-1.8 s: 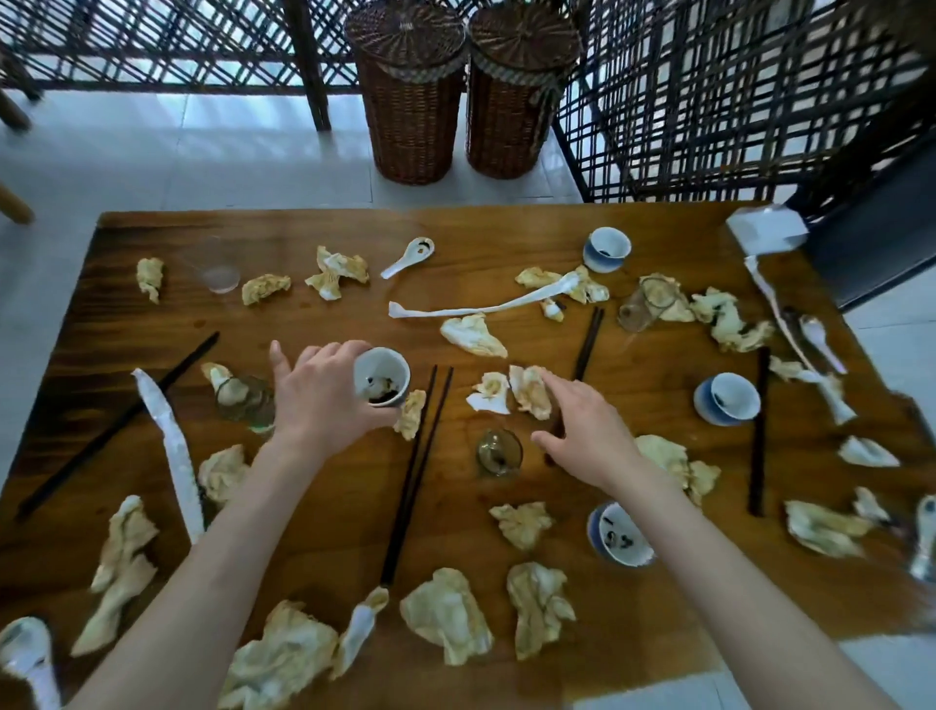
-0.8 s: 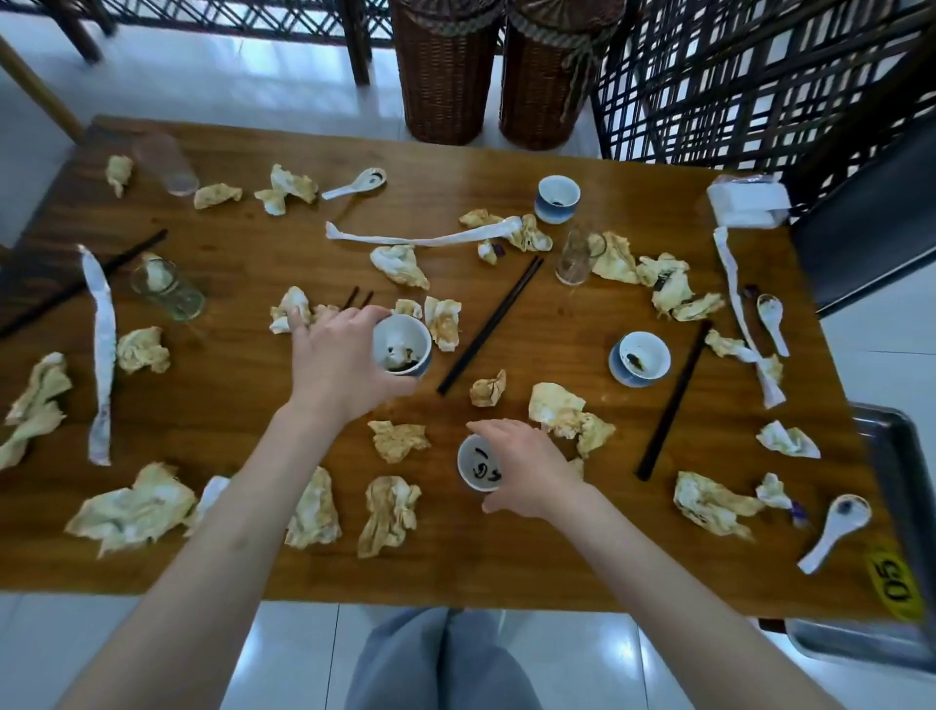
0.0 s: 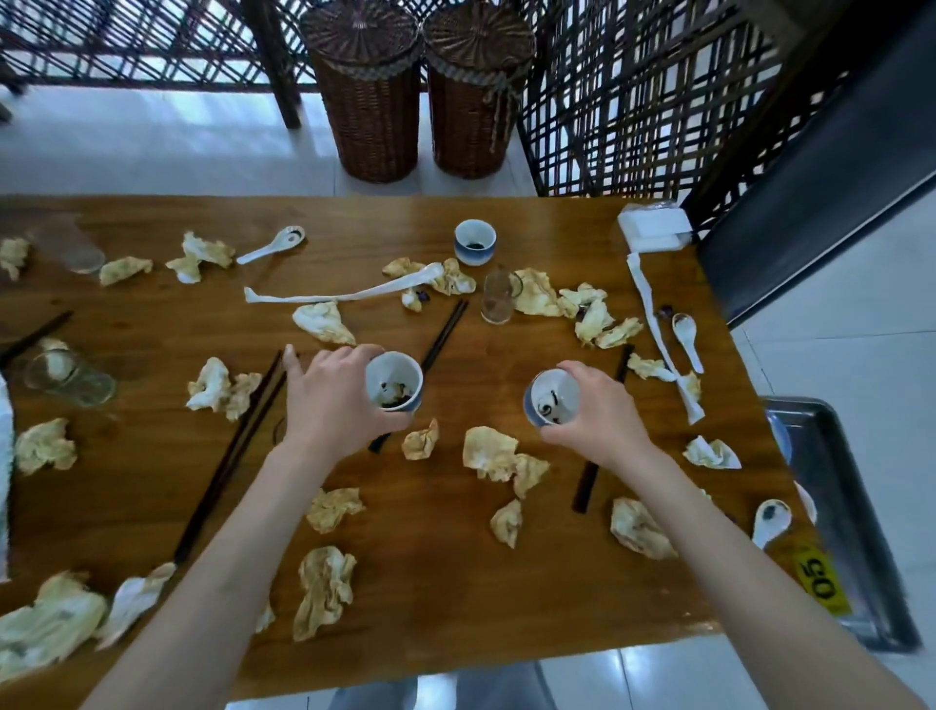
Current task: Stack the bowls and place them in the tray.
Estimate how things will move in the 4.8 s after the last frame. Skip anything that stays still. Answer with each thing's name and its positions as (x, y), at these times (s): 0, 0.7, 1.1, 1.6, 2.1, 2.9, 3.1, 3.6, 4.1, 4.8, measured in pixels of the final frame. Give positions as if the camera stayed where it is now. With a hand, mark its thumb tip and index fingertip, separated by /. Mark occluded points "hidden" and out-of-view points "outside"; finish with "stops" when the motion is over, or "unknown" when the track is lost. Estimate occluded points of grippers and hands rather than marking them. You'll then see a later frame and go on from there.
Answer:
small blue and white bowl: (393, 382) (454, 355) (469, 331) (465, 271) (462, 254) (481, 223) stops
small blue and white bowl: (556, 397) (571, 380) (572, 382) (570, 385) (569, 352) (551, 304) stops
small blue and white bowl: (532, 407) (554, 398) (556, 398) (553, 397) (550, 363) (534, 317) stops
left hand: (415, 410)/(380, 347) (475, 378)/(434, 325) (490, 352)/(450, 300) (485, 291)/(450, 247) (481, 274)/(449, 229) (494, 237)/(470, 199) (492, 241)/(472, 198) (492, 242)/(474, 197) (494, 245)/(476, 201) (495, 258)/(464, 209)
right hand: (536, 429)/(555, 363) (562, 409)/(567, 347) (563, 422)/(563, 344) (558, 422)/(564, 338) (552, 382)/(563, 318) (533, 332)/(549, 273) stops

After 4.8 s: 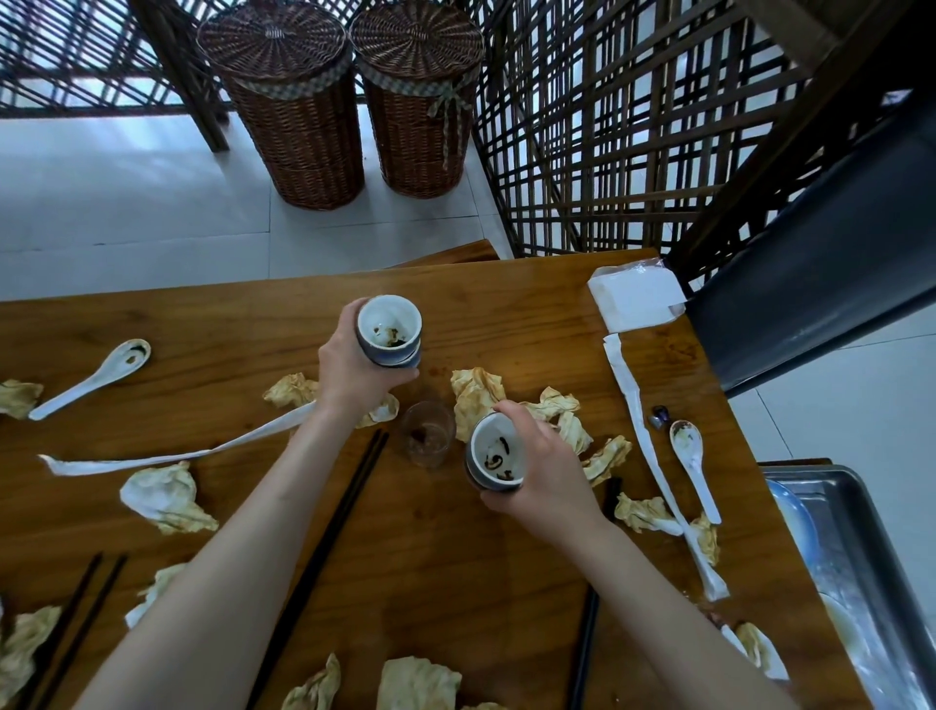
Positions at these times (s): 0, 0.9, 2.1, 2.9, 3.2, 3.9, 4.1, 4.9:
small blue and white bowl: (389, 326) (430, 358) outside outside outside outside outside (821, 700)
small blue and white bowl: (499, 449) (560, 477) outside outside outside (885, 696) (875, 696) (870, 696)
small blue and white bowl: (474, 467) (524, 505) outside outside outside outside outside outside
small blue and white bowl: (395, 360) (438, 411) outside outside outside outside outside outside
left hand: (421, 371)/(374, 304) (467, 410)/(417, 329) outside outside outside outside/(803, 685) outside/(795, 678) outside/(781, 666)
right hand: (474, 493)/(492, 400) (507, 517)/(557, 418) outside outside outside outside/(863, 656) outside/(853, 657) outside/(847, 655)

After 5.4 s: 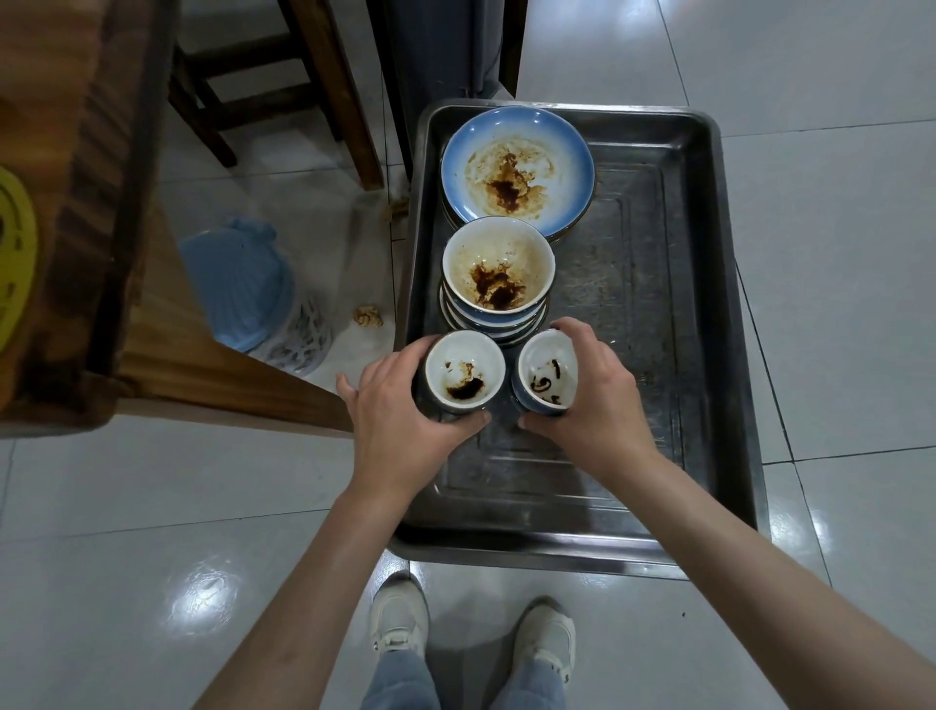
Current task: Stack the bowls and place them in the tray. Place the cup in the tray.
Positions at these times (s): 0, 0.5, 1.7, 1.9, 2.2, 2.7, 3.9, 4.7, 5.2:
left hand: (491, 405)/(440, 336) (492, 408)/(440, 334) (487, 419)/(424, 310) (486, 428)/(408, 286) (509, 432)/(345, 150) unknown
right hand: (516, 420)/(548, 325) (517, 415)/(550, 331) (527, 428)/(572, 283) (548, 443)/(594, 266) (576, 469)/(628, 128) unknown

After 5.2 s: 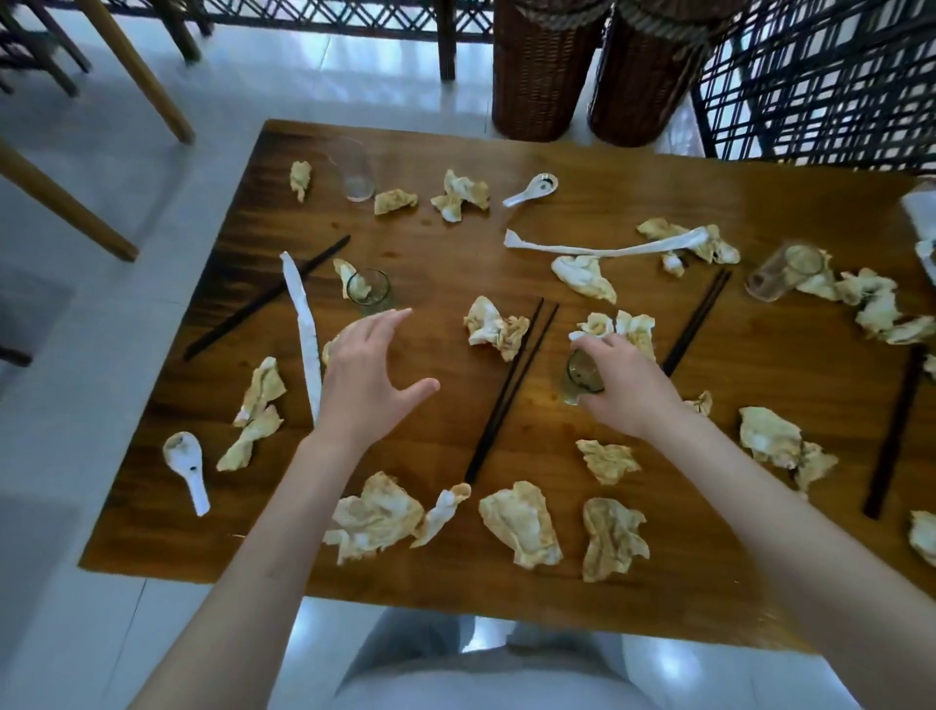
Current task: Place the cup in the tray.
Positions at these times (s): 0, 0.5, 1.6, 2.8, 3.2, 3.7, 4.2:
greenish drinking glass: (582, 375) (515, 318) (766, 470) outside outside outside outside
greenish drinking glass: (370, 293) (386, 315) (555, 368) outside outside outside outside
left hand: (438, 375)/(407, 307) (397, 306)/(373, 246) (632, 435)/(632, 362) outside outside outside outside
right hand: (578, 397)/(571, 338) (506, 329)/(505, 277) (759, 499)/(799, 429) outside outside outside outside

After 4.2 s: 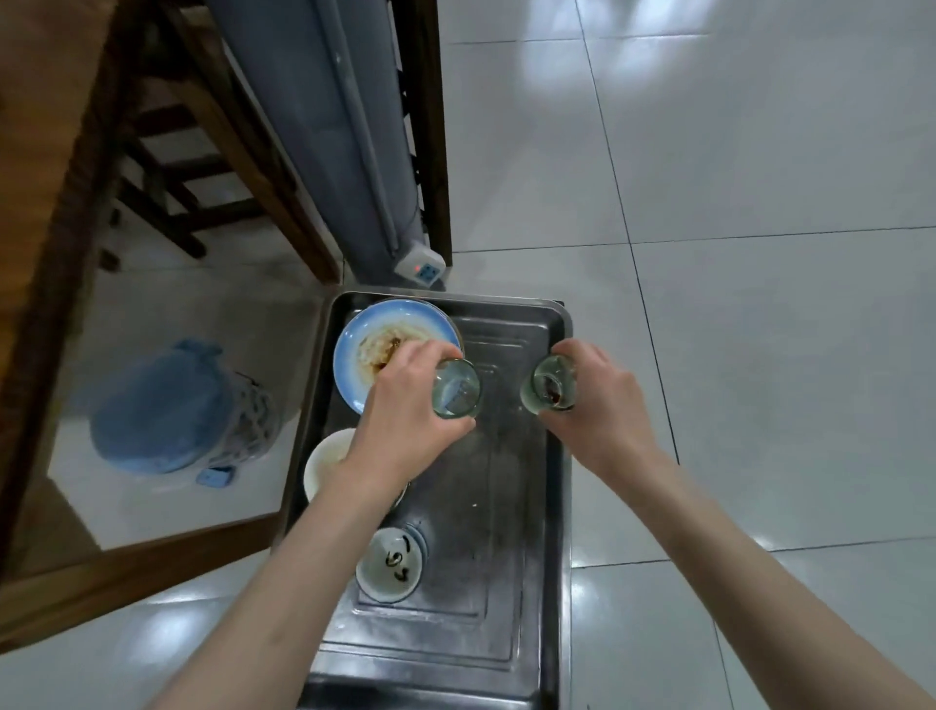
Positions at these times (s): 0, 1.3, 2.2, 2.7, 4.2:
greenish drinking glass: (550, 385) (534, 331) (531, 330) (531, 323) hidden
greenish drinking glass: (455, 389) (487, 328) (486, 328) (482, 323) hidden
left hand: (473, 419)/(459, 361) (492, 352)/(490, 305) (490, 352)/(489, 300) (461, 366)/(445, 282) unknown
right hand: (541, 403)/(547, 357) (525, 348)/(530, 310) (521, 353)/(526, 306) (523, 357)/(540, 289) unknown

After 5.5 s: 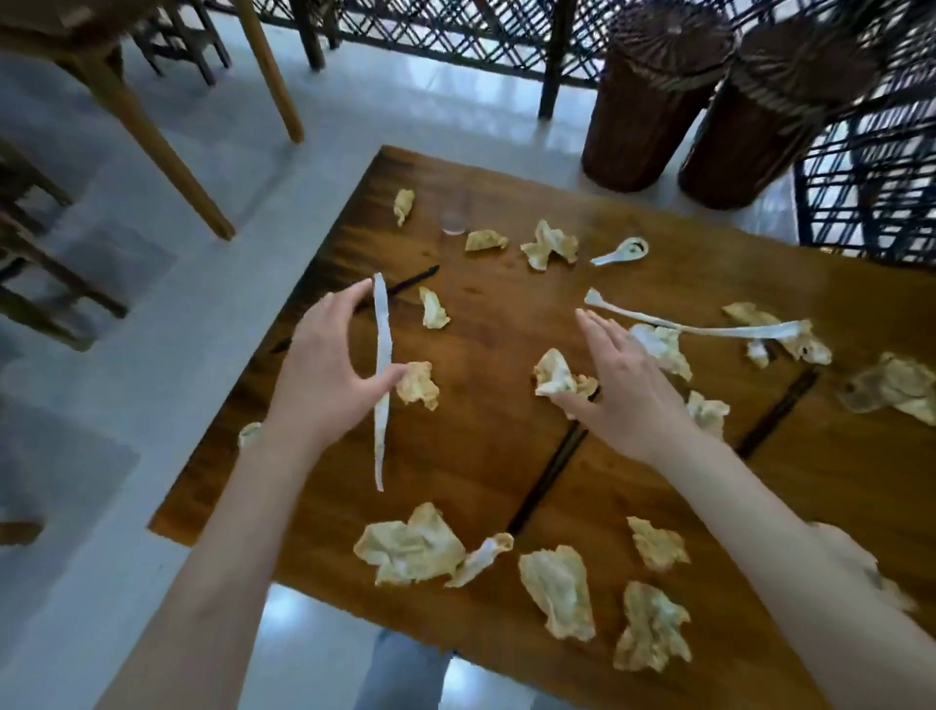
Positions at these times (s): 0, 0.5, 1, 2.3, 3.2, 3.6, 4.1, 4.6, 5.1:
clear cup: (453, 208) (453, 208) (453, 201) (552, 309) (803, 407) (792, 372) (795, 361) (888, 421) outside
clear cup: (870, 388) (870, 388) (870, 388) (870, 388) (870, 388) (870, 388) (862, 383) outside outside
left hand: (413, 361)/(373, 274) (438, 287)/(429, 223) (467, 218)/(451, 170) (574, 337)/(565, 269) (833, 433)/(814, 366) (815, 393)/(803, 336) (815, 382)/(807, 325) (910, 454)/(911, 387) outside
right hand: (547, 385)/(577, 298) (510, 318)/(550, 260) (507, 300)/(543, 249) (708, 442)/(794, 376) (929, 509)/outside (870, 418)/(923, 353) (867, 394)/(881, 347) outside outside

